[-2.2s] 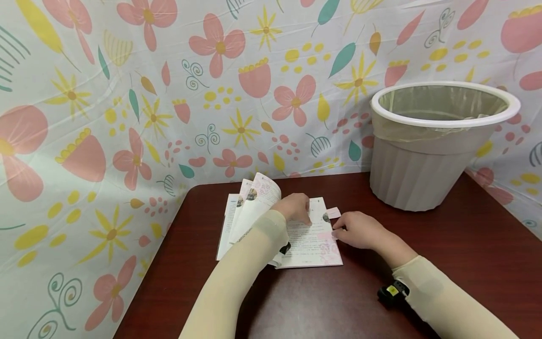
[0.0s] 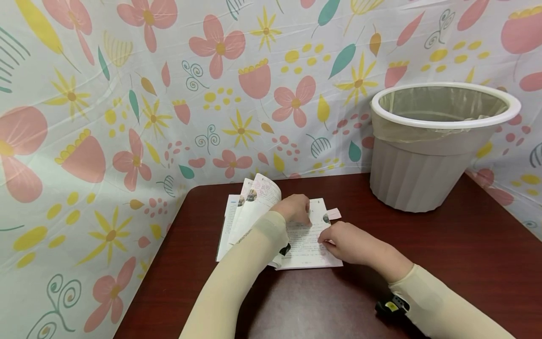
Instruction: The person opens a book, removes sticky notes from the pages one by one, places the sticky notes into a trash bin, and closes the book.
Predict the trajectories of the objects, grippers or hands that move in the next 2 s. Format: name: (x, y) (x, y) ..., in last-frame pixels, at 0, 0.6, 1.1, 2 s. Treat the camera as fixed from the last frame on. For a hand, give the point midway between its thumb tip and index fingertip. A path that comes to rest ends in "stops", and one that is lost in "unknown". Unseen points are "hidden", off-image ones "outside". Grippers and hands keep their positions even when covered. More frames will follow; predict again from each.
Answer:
pink sticky note: (328, 242) (325, 250) (322, 246) (402, 77)
right hand: (332, 246) (328, 255) (332, 242) (415, 57)

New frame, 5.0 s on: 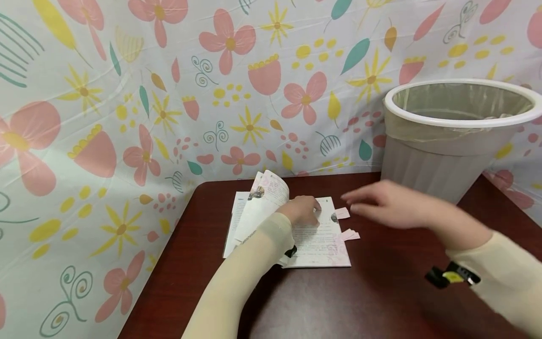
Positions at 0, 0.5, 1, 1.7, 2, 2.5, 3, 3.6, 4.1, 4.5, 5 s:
right hand: (355, 204) (346, 250) (344, 251) (342, 249) (343, 253) (337, 244) (337, 227) (334, 220) (338, 211) (334, 220) (335, 222)

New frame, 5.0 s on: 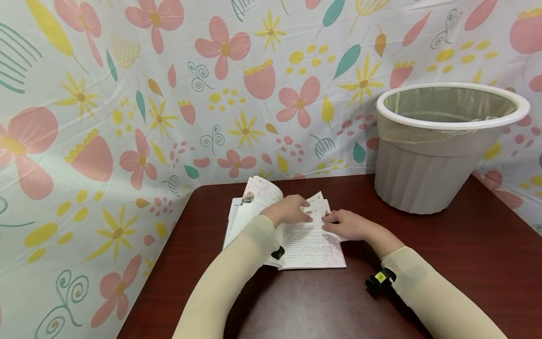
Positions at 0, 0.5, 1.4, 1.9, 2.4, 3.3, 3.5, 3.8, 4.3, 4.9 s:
open paperback book: (285, 234) (285, 234) (294, 232) stops
left hand: (320, 213) (305, 225) (282, 228) (289, 228) (283, 230) (273, 230) (271, 229) (268, 230) (255, 226) (264, 230)
right hand: (331, 223) (330, 224) (342, 216) (342, 191) (319, 184) (292, 216) (290, 227) (289, 237) (289, 246) (289, 250)

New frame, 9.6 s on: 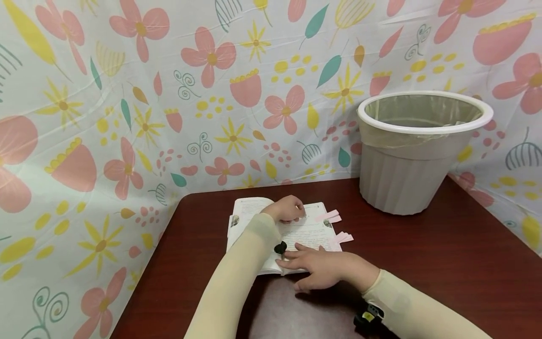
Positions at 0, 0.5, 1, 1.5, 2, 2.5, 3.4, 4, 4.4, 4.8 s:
pink sticky note: (328, 216) (328, 216) (328, 216) (328, 216) (323, 215) (323, 214) (320, 213) (318, 214) stops
right hand: (293, 275) (302, 278) (308, 261) (333, 209) (335, 208) (337, 205) (333, 210) (330, 211) (329, 212) (326, 214)

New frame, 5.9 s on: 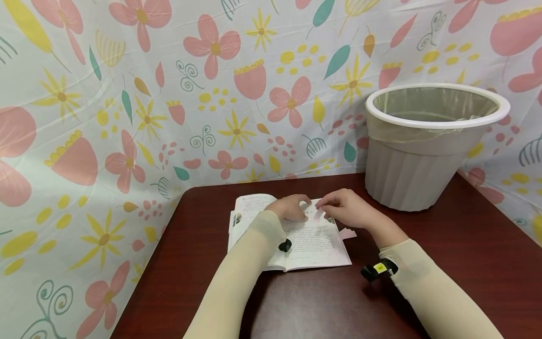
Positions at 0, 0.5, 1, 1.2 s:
pink sticky note: (319, 214) (322, 208) (351, 173) (367, 140)
right hand: (328, 208) (335, 201) (361, 161) (374, 122)

